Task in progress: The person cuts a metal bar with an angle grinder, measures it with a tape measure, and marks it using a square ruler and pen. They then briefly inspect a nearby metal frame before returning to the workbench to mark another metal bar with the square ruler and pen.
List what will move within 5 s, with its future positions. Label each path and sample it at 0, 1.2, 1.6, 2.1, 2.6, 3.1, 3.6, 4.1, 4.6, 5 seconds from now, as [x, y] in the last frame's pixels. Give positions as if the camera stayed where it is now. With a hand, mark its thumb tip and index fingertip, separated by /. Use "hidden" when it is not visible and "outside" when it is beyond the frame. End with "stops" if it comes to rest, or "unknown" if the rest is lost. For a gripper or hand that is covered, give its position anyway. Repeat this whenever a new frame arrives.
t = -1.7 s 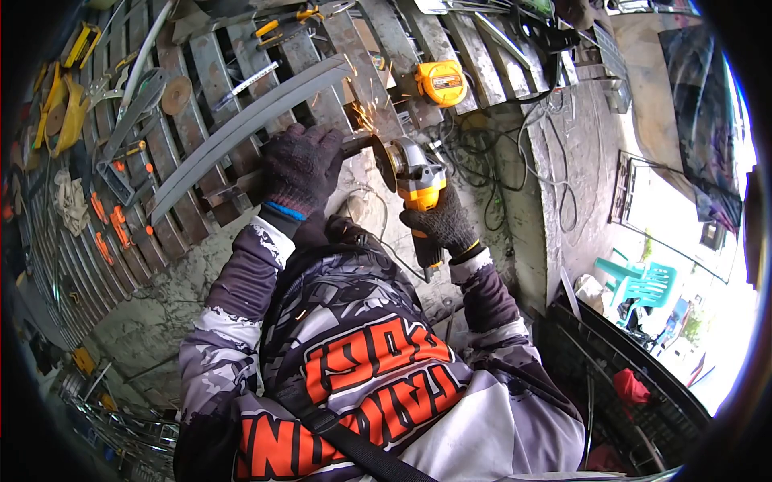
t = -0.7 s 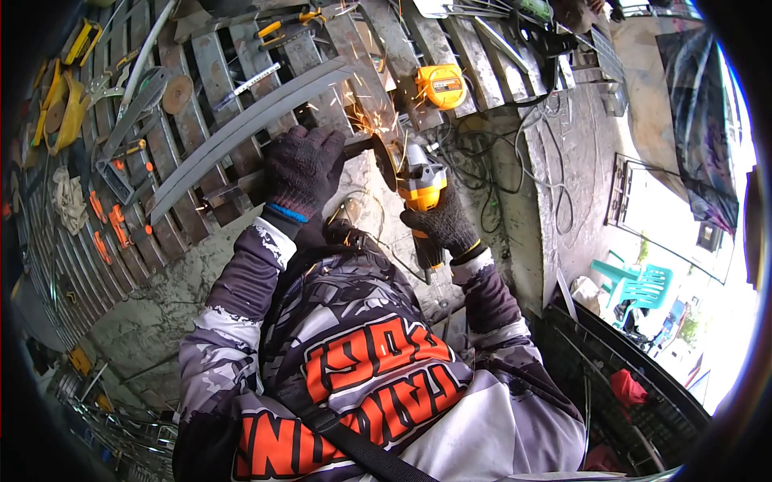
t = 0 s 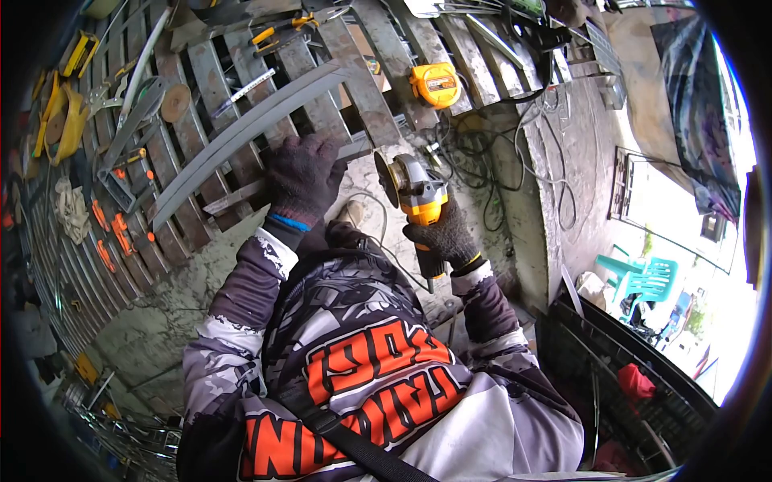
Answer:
yellow angle grinder: [421, 202] [418, 194] [417, 192] [418, 191] [419, 189] [419, 187] stops
right hand: [408, 232]/[425, 179] [404, 219]/[420, 165] [403, 218]/[419, 165] [403, 218]/[417, 166] [402, 215]/[417, 166] [402, 212]/[419, 166] [403, 210]/[417, 165] [402, 210]/[419, 165] stops

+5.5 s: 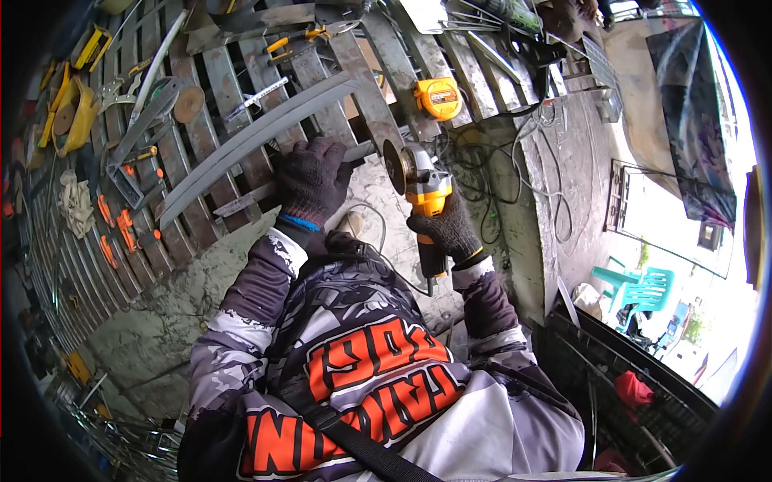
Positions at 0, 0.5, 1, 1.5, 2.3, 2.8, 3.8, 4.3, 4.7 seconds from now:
yellow angle grinder: [427, 198] [421, 195] [419, 193] [429, 221] [407, 215] [410, 206] stops
right hand: [409, 221]/[426, 182] [406, 217]/[428, 174] [404, 217]/[422, 176] [413, 241]/[433, 198] [394, 233]/[421, 188] [396, 226]/[418, 180] stops

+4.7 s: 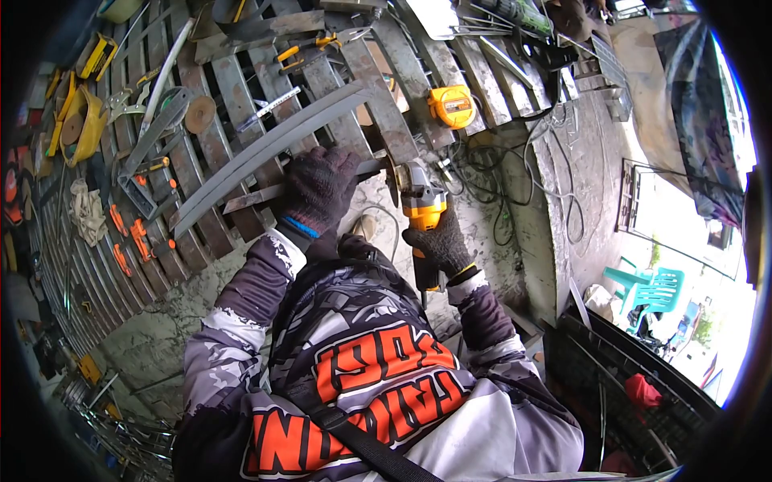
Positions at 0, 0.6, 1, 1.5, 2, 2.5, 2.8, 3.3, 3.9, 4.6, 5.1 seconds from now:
yellow angle grinder: [423, 211] [440, 240] [450, 247] [450, 243] [505, 225] [513, 219] [507, 218] [501, 213] [503, 224] [509, 220] [499, 200]
short flat metal bar with angled tip: [302, 184] [301, 181] [302, 182] [300, 178] [304, 178] [304, 178] [304, 178] [304, 178] [304, 180] [242, 141] [220, 122]
left hand: [352, 179]/[355, 157] [350, 177]/[349, 157] [344, 182]/[345, 157] [326, 182]/[322, 166] [431, 288]/[446, 256] [453, 296]/[455, 263] [441, 293]/[444, 263] [442, 295]/[439, 267] [311, 200]/[310, 187] [236, 165]/[229, 145] [213, 137]/[204, 124]
right hand: [407, 233]/[429, 190] [419, 257]/[439, 223] [426, 262]/[446, 229] [430, 260]/[450, 225] [498, 235]/[486, 213] [514, 228]/[494, 199] [508, 228]/[489, 199] [503, 227]/[483, 199] [502, 235]/[486, 213] [511, 229]/[497, 209] [496, 214]/[480, 196]

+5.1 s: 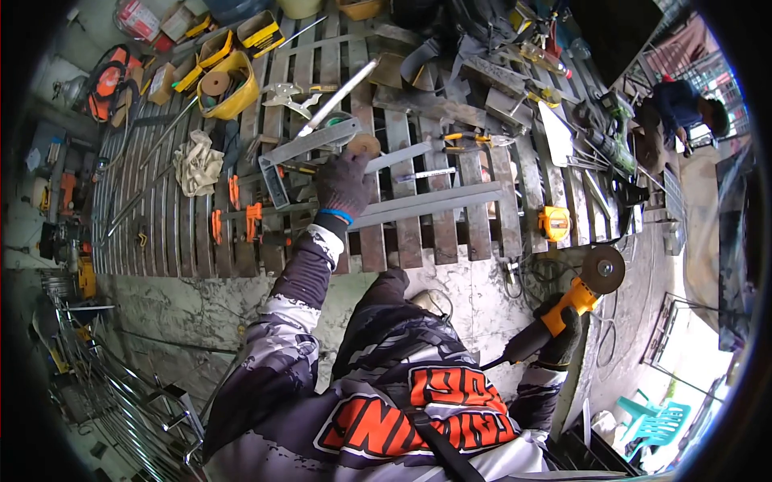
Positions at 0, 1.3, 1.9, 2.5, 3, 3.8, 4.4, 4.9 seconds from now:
yellow angle grinder: [572, 301] [552, 206] [532, 185] [527, 183] [527, 183] [526, 194] stops
flat steel bar: [339, 95] [339, 95] [339, 95] [339, 95] [339, 95] [335, 76] [421, 223] [402, 260]
left hand: [371, 175]/[366, 159] [517, 278]/[520, 269] [372, 437]/[387, 407] [420, 394]/[417, 386] [306, 189]/[306, 180] [304, 110]/[299, 103] [370, 255]/[367, 255] [344, 237]/[358, 238]
right hand: [568, 310]/[558, 296] [522, 212]/[538, 207] [515, 202]/[523, 192] [512, 203]/[531, 185] [514, 202]/[533, 194] outside/[293, 468] outside [479, 254]/[471, 237]

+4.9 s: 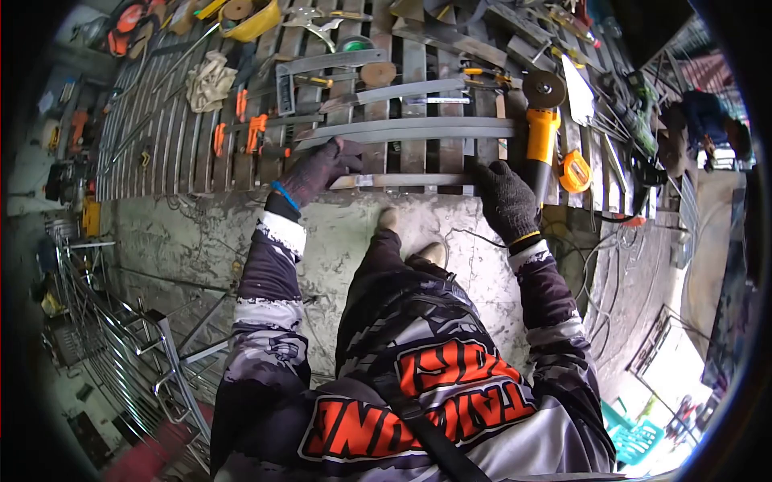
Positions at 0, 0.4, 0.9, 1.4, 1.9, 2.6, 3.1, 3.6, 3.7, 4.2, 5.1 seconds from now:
orange tape measure: [574, 172] [574, 172] [574, 172] [574, 172] [574, 172] [574, 166] [574, 167] [577, 198] [519, 236] [483, 235] [485, 189]
left hand: [345, 148]/[360, 153] [327, 180]/[326, 164] [326, 179]/[330, 165] [321, 184]/[321, 167] [279, 119]/[283, 99] [390, 180]/[395, 165] [384, 180]/[385, 165] [392, 198]/[396, 180] [438, 240]/[448, 224] [394, 224]/[396, 211] [309, 168]/[313, 164]
right hand: [486, 187]/[479, 169] [477, 183]/[471, 167] [482, 187]/[482, 177] [491, 189]/[489, 176] [634, 187]/[647, 166] [558, 171]/[584, 150] [559, 170]/[582, 152] [571, 209]/[579, 182] [515, 252]/[518, 210] [476, 256]/[473, 222] [478, 207]/[473, 176]

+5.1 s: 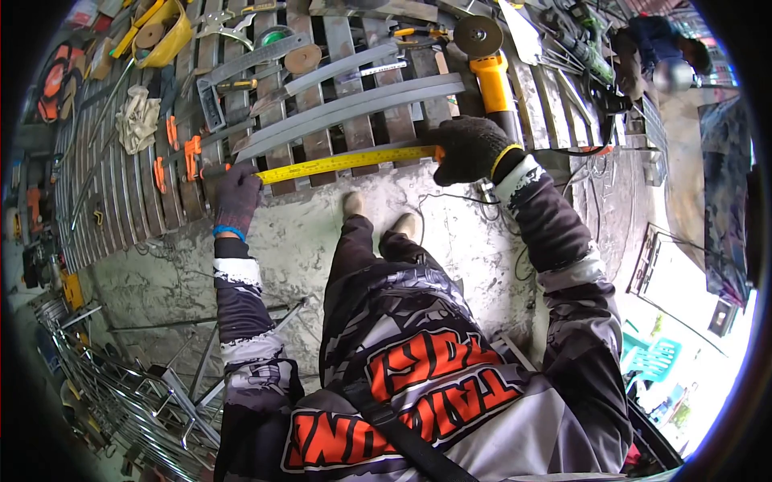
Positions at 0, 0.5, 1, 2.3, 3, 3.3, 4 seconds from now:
orange tape measure: [444, 152] [449, 147] [450, 147] [445, 145] [460, 144] [455, 142] [443, 125]
left hand: [255, 178]/[258, 173] [253, 172]/[256, 166] [257, 174]/[258, 169] [392, 140]/[391, 133] [365, 145]/[362, 141] [362, 145]/[359, 142] [339, 155]/[331, 146]
right hand: [440, 174]/[427, 142] [451, 167]/[427, 129] [449, 166]/[425, 128] [444, 163]/[430, 129] [461, 164]/[453, 122] [453, 163]/[446, 126] [453, 151]/[421, 110]

